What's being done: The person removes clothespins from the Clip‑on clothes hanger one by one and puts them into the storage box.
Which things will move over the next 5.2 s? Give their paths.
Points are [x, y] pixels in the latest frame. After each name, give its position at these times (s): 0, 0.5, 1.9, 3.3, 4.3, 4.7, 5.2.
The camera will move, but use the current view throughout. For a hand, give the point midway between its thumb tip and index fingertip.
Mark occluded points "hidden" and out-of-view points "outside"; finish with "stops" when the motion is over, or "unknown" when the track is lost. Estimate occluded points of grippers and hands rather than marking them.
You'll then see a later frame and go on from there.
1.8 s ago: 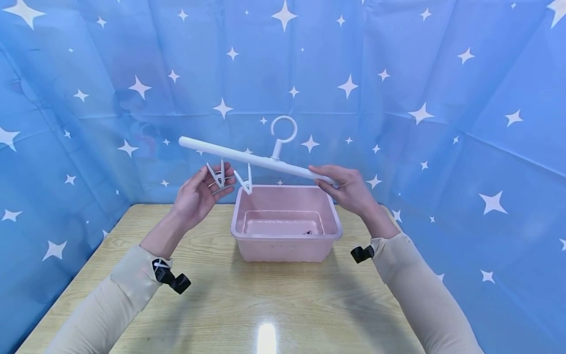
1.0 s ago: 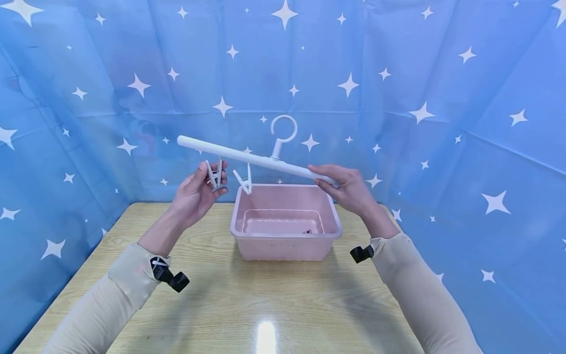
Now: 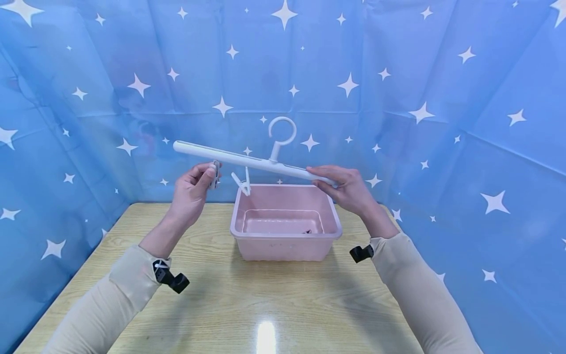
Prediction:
white plastic clothes hanger: [270, 164] [269, 165] [270, 162] [278, 157] [286, 157] stops
gray clothespin: [215, 175] [215, 173] [214, 165] [232, 182] [256, 202] [257, 208] [267, 224]
white clothespin: [243, 184] [243, 184] [242, 181] [250, 175] [257, 175] stops
left hand: [223, 169] [224, 168] [222, 167] [242, 186] [261, 210] [263, 216] [264, 218]
right hand: [319, 179] [318, 179] [318, 177] [326, 174] [334, 174] stops

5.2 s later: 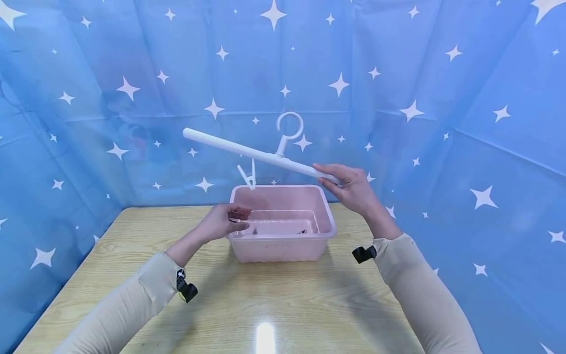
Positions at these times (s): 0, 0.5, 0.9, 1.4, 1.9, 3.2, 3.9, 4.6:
white plastic clothes hanger: [278, 159] [275, 159] [270, 160] [266, 160] [263, 160] [256, 162] stops
white clothespin: [249, 178] [246, 179] [242, 179] [238, 179] [234, 180] [223, 181] [223, 179] [222, 175]
left hand: [257, 220] [254, 211] [246, 197] [239, 183] [238, 176] [232, 172] stops
right hand: [325, 175] [322, 175] [318, 174] [314, 174] [311, 174] [304, 174] stops

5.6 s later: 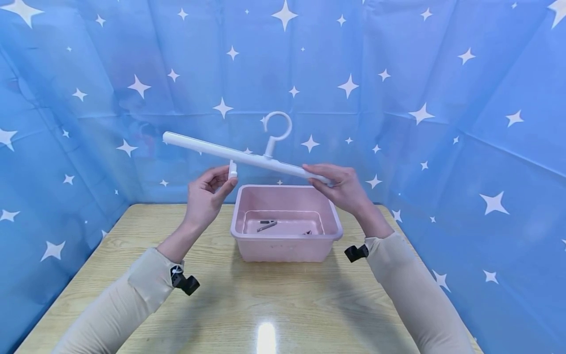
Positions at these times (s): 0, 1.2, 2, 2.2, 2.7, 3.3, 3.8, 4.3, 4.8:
white plastic clothes hanger: [266, 162] [279, 161] [284, 164] [285, 164] [285, 166] [281, 168] [276, 168] [270, 172] [267, 176]
white clothespin: [233, 172] [245, 184] [258, 201] [260, 209] [259, 226] hidden hidden hidden hidden
left hand: [241, 174] [255, 190] [265, 209] [267, 215] [265, 219] [259, 211] [251, 199] [237, 186] [229, 175]
right hand: [315, 176] [327, 178] [331, 181] [332, 181] [333, 182] [328, 183] [323, 183] [319, 185] [315, 188]

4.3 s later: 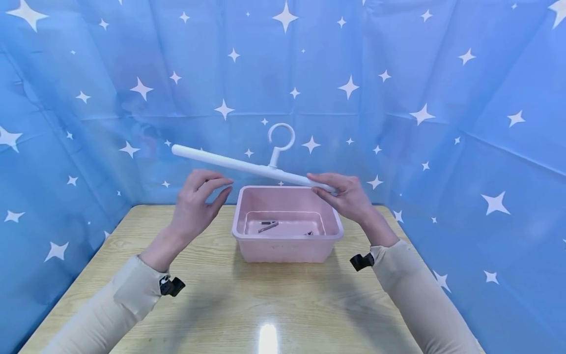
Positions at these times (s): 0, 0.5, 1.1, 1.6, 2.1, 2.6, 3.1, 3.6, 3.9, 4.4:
white plastic clothes hanger: [271, 172] [268, 176] [263, 186] [263, 198] [263, 207] [261, 220] [263, 235] [264, 253] [263, 264] [262, 285]
left hand: [238, 186] [230, 175] [229, 183] [230, 197] [229, 209] [228, 222] [228, 238] [232, 257] [232, 268] [231, 290]
right hand: [319, 186] [316, 188] [312, 196] [313, 204] [313, 213] [312, 225] [313, 239] [313, 255] [313, 267] [310, 288]

